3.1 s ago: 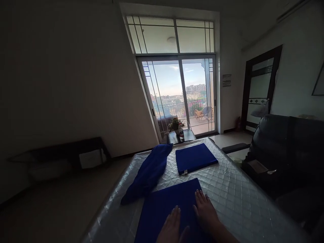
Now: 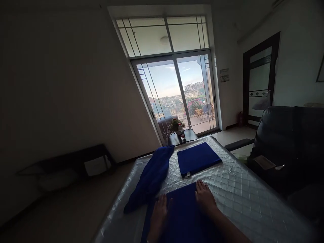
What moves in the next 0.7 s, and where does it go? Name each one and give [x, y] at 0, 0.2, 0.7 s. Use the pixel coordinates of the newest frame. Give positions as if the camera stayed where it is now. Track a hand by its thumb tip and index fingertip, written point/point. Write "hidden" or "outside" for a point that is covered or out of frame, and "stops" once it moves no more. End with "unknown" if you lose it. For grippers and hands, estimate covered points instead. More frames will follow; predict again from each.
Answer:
left hand: [169, 204]/[170, 196] [160, 206]/[154, 200] [161, 206]/[153, 200]

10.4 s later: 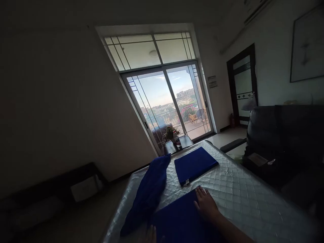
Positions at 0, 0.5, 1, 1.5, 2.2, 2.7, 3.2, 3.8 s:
right hand: [194, 202]/[196, 189] [196, 203]/[194, 191] [195, 201]/[196, 189] [193, 201]/[195, 189] [195, 208]/[197, 194] [199, 210]/[196, 195] [197, 207]/[197, 194] [196, 209]/[196, 196]

